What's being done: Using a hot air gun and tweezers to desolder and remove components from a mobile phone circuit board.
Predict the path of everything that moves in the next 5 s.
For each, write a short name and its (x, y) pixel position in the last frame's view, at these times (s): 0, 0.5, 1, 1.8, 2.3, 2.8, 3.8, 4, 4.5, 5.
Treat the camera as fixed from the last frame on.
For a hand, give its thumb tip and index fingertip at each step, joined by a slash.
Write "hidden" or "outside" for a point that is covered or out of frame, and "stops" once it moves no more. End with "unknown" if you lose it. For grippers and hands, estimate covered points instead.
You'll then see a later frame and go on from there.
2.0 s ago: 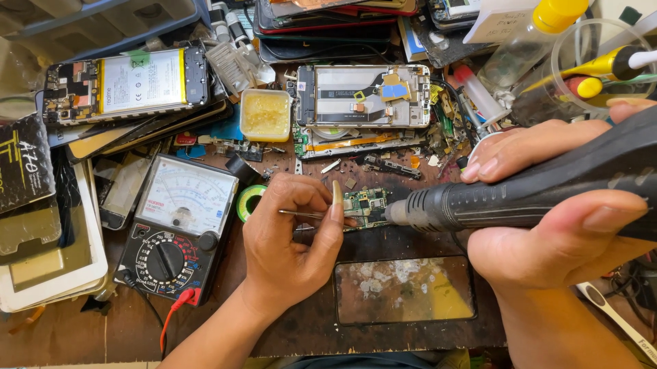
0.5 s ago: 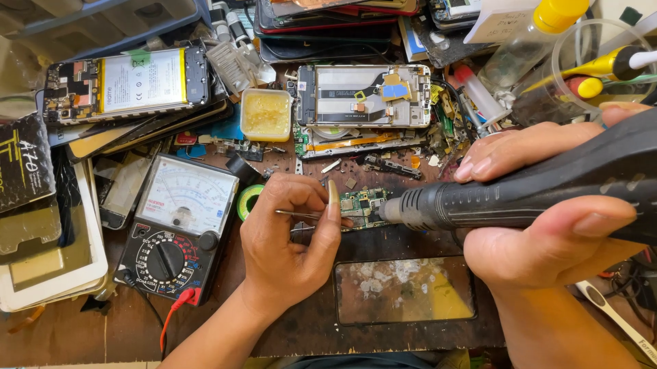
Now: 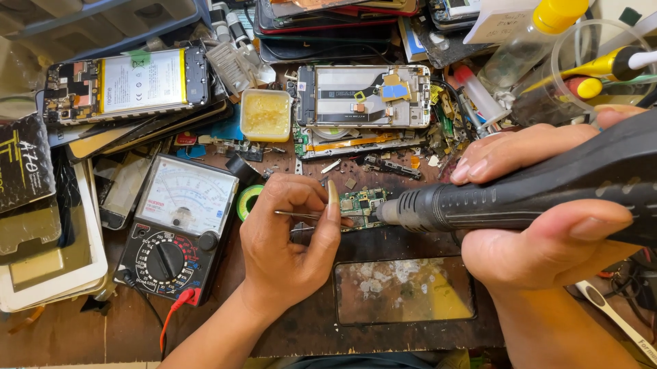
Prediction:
right hand: (606, 210)/(588, 128) (607, 216)/(581, 130) (604, 216)/(583, 131) (595, 205)/(564, 134) (605, 203)/(584, 127) (601, 213)/(584, 125) (605, 199)/(574, 135) (605, 199)/(574, 135) (594, 202)/(584, 125) (598, 207)/(583, 129)

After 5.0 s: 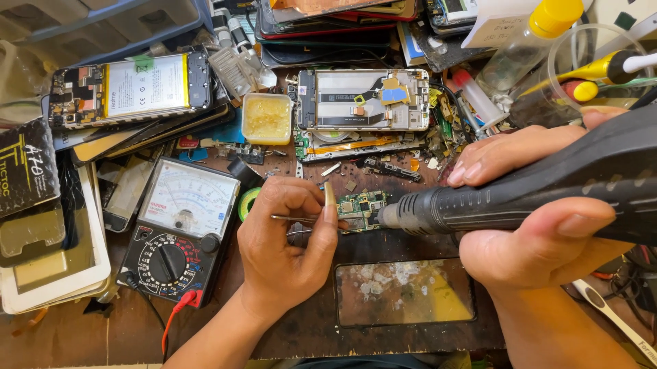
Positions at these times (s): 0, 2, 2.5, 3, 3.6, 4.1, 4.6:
black hot air gun: (525, 195) (553, 196) (557, 198) (563, 195) (563, 198) (555, 195) (555, 197)
metal tweezers: (310, 219) hidden hidden hidden (285, 283) (280, 274) (258, 215)
right hand: (589, 208)/(576, 132) (623, 213)/(611, 125) (607, 207)/(614, 128) (594, 208)/(603, 123) (605, 207)/(599, 125) (591, 202)/(593, 126) (601, 201)/(597, 123)

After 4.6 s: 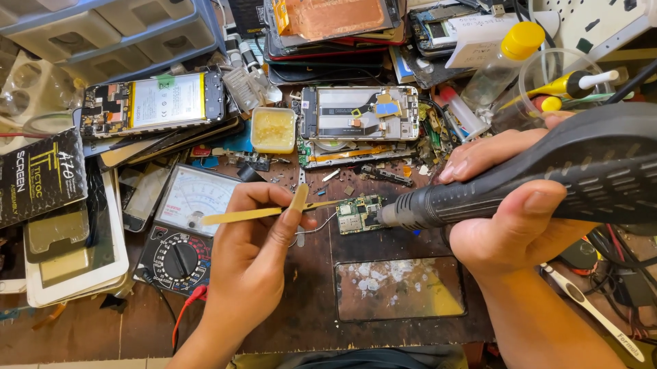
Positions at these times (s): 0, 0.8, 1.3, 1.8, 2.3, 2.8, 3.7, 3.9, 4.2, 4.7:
black hot air gun: (516, 187) (503, 185) (502, 189) (509, 186) (505, 184) (509, 185) (505, 185) (506, 182) stops
metal tweezers: (269, 212) (299, 206) (308, 213) (310, 210) (312, 208) (317, 207) stops
left hand: (296, 208)/(289, 205) (328, 203)/(308, 200) (333, 207)/(319, 209) (334, 204)/(322, 207) (337, 202)/(323, 205) (337, 200)/(325, 204) (342, 202)/(328, 208) stops
right hand: (546, 185)/(548, 128) (535, 188)/(544, 130) (539, 191)/(546, 134) (544, 187)/(551, 135) (541, 188)/(545, 135) (542, 182)/(551, 132) (541, 186)/(548, 136) (546, 180)/(547, 136) (549, 180)/(552, 135) (558, 178)/(553, 131)

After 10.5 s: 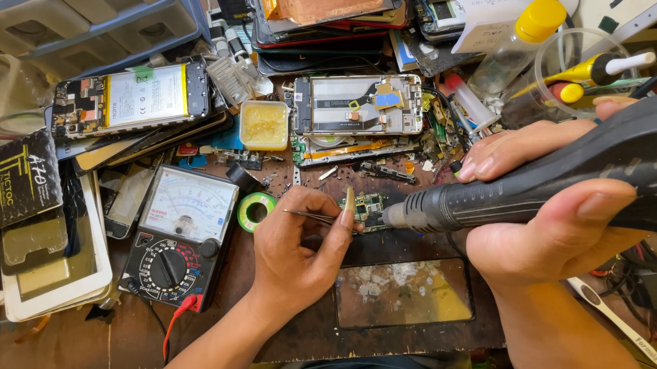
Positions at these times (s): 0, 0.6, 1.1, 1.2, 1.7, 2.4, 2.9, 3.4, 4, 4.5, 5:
black hot air gun: (533, 189) (533, 188) (522, 192) (521, 193) (527, 198) (537, 197) (531, 197) (524, 200) (532, 194) stops
metal tweezers: (319, 217) (318, 217) (299, 213) (299, 214) (290, 215) (303, 224) (306, 224) (307, 224) (313, 226) stops
left hand: (349, 213)/(333, 219) (347, 212)/(333, 219) (315, 205)/(305, 203) (314, 204)/(305, 203) (298, 206)/(297, 205) (318, 217)/(306, 210) (320, 215)/(309, 208) (322, 214)/(310, 209) (327, 218)/(316, 210) (329, 219)/(317, 212) (334, 220)/(321, 213)
right hand: (607, 185)/(595, 118) (610, 187)/(597, 119) (587, 189)/(581, 128) (590, 194)/(579, 131) (587, 194)/(585, 131) (594, 189)/(575, 124) (588, 193)/(566, 124) (568, 191)/(492, 181) (584, 183)/(575, 123) (587, 190)/(574, 135) (592, 186)/(589, 128)

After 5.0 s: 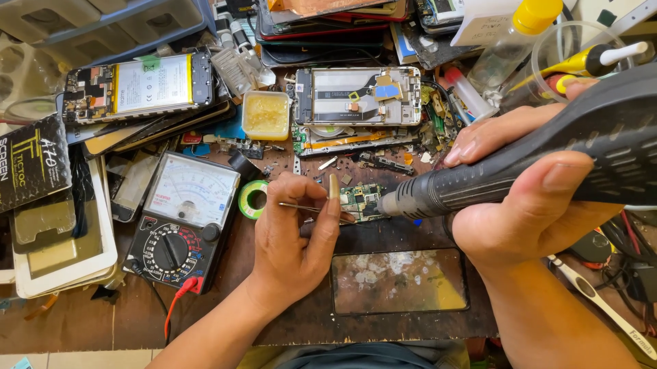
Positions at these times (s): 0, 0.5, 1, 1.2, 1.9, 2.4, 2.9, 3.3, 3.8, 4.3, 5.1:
right hand: (568, 159)/(573, 109) (568, 160)/(569, 111) (568, 160)/(562, 119) (571, 161)/(571, 114) (566, 161)/(568, 119) (570, 159)/(564, 113) stops

